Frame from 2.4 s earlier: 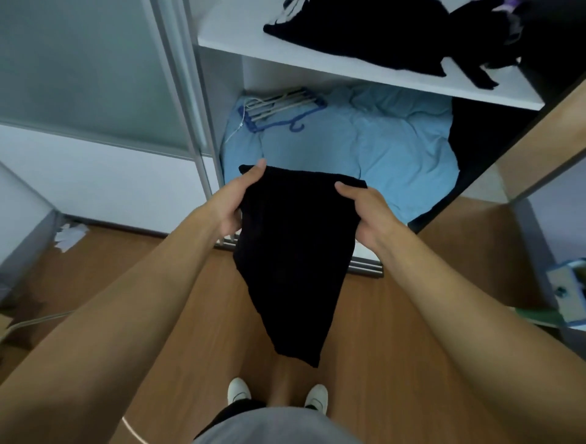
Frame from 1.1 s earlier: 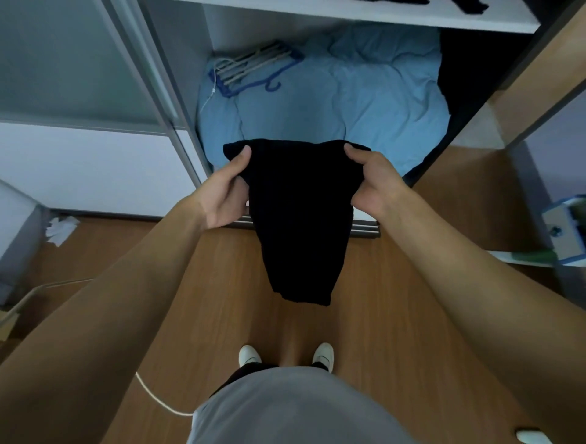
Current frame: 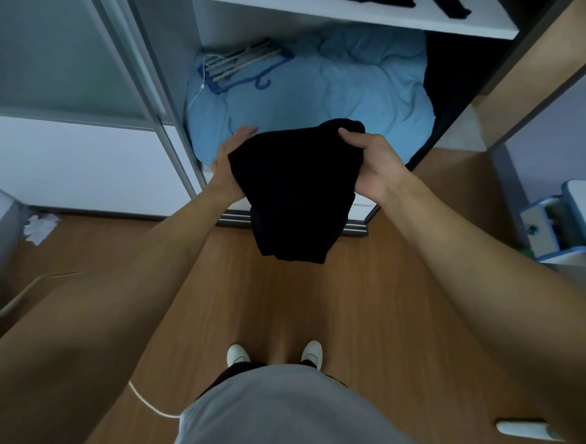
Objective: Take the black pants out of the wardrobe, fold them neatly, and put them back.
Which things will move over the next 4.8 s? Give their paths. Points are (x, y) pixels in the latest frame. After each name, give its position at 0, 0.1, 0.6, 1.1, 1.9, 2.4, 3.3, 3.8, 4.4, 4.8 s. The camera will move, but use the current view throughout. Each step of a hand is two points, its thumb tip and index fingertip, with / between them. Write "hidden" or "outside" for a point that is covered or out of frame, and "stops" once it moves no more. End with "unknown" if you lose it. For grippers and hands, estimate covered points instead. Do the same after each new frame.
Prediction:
black pants: (298, 188) (300, 186) (302, 187) (285, 173) (303, 191) (294, 209) (304, 193) (308, 181) (298, 188) (285, 206)
right hand: (334, 135)/(324, 137) (338, 129)/(326, 132) (342, 127)/(328, 124) (326, 128)/(320, 114) (337, 146)/(336, 150) (320, 175)/(329, 149) (326, 135)/(342, 130) (363, 119)/(351, 132) (333, 128)/(320, 131) (323, 166)/(321, 168)

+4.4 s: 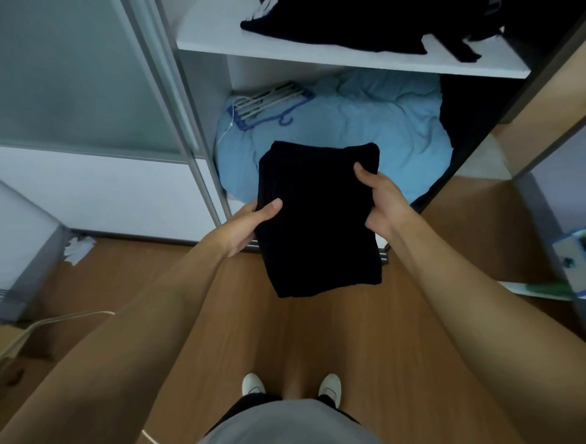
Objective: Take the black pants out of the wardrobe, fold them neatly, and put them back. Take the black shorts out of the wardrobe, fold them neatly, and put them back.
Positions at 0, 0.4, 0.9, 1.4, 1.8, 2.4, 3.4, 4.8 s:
black pants: (319, 220) (305, 236) (311, 244) (279, 248) (237, 239) (241, 213) outside (208, 8)
black trousers with white waistband lining: (348, 22) (348, 22) (348, 22) (348, 22) (348, 22) (348, 22) (348, 22) outside
left hand: (284, 202)/(286, 200) (287, 166)/(292, 179) (293, 225)/(267, 180) (267, 225)/(259, 209) (236, 199)/(216, 199) (228, 206)/(212, 204) outside outside
right hand: (351, 166)/(339, 168) (342, 200)/(340, 201) (341, 196)/(337, 205) (316, 214)/(322, 207) (264, 230)/(281, 219) (286, 173)/(284, 167) outside (279, 20)/(281, 18)

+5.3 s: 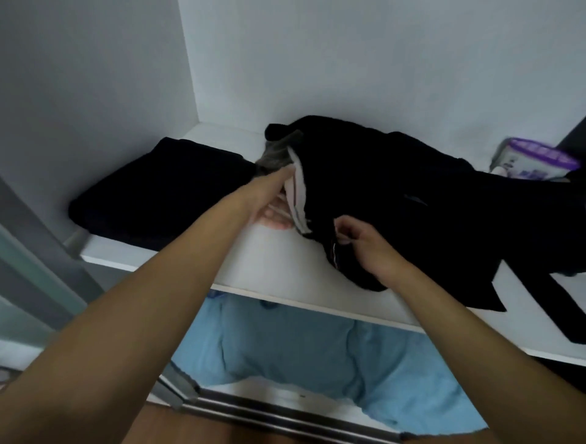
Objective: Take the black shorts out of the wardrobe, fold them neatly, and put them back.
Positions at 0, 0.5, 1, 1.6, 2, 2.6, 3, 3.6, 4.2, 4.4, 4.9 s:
black trousers with white waistband lining: (385, 206) (383, 237) (345, 330) outside outside outside outside outside outside outside outside
left hand: (298, 170)/(296, 196) (335, 265)/(340, 258) (226, 423)/(250, 435) outside outside outside outside outside outside outside outside
right hand: (328, 231)/(326, 237) (351, 329)/(348, 322) outside outside outside outside outside unknown

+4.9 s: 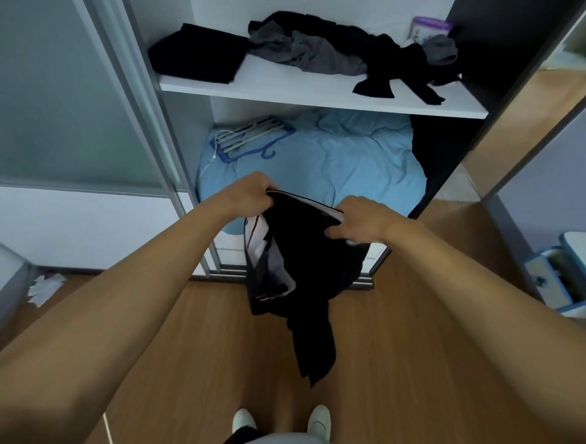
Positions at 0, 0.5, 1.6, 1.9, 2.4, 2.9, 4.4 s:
black trousers with white waistband lining: (304, 261) (284, 247) (298, 257) (316, 266) (326, 240) (285, 223) (306, 238)
left hand: (266, 201)/(273, 209) (267, 188)/(290, 181) (279, 199)/(281, 190) (292, 233)/(292, 208) (321, 197)/(322, 177) (296, 176)/(290, 157) (296, 167)/(295, 179)
right hand: (325, 234)/(341, 230) (338, 228)/(329, 222) (338, 215)/(331, 210) (353, 220)/(341, 214) (396, 177)/(370, 189) (322, 210)/(333, 191) (351, 221)/(344, 215)

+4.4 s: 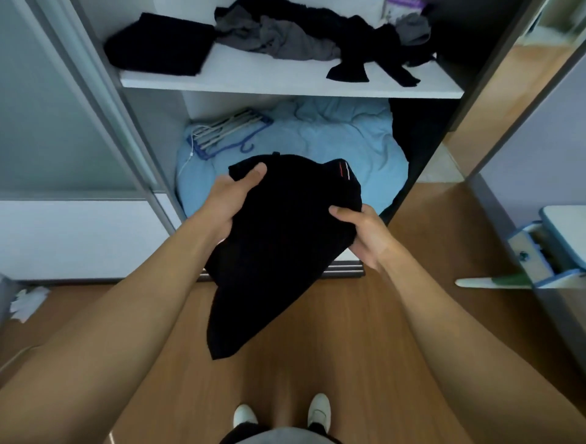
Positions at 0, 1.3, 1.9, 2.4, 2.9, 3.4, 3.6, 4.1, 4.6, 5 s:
black trousers with white waistband lining: (282, 233) (281, 260) (300, 277) (298, 293) (288, 282) (291, 297) (296, 289) (290, 292) (289, 297) (281, 301)
left hand: (265, 161)/(267, 173) (260, 197)/(272, 206) (263, 232)/(273, 240) (263, 254)/(275, 261) (264, 242)/(273, 244) (254, 248)/(257, 250) (257, 243)/(255, 245) (243, 246)/(255, 237) (248, 262)/(254, 241) (247, 252)/(260, 250)
right hand: (327, 213)/(321, 207) (328, 235)/(318, 226) (343, 221)/(326, 227) (330, 245)/(316, 249) (329, 258)/(323, 257) (331, 254)/(324, 256) (333, 250)/(325, 252) (328, 254)/(325, 254) (321, 264)/(313, 256) (314, 275)/(318, 261)

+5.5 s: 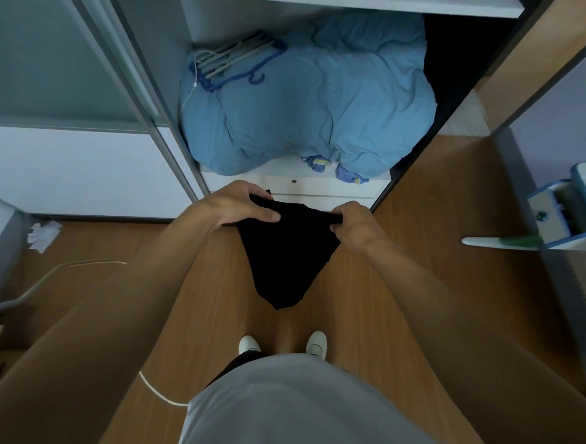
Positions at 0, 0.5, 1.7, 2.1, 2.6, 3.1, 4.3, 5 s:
black trousers with white waistband lining: (287, 245) (287, 237) (279, 216) (288, 209) (298, 223) (269, 224) (282, 253) (320, 223)
left hand: (279, 216)/(274, 201) (258, 209)/(232, 192) (241, 128)/(235, 102) (244, 173)/(232, 176) (262, 199)/(271, 199) (253, 177)/(250, 175) (253, 203)/(264, 209) (303, 209)/(290, 215)
right hand: (335, 225)/(330, 222) (328, 206)/(323, 212) (295, 186)/(279, 191) (320, 167)/(305, 169) (334, 161)/(318, 163) (304, 201)/(300, 201) (307, 232)/(315, 224) (371, 196)/(359, 183)

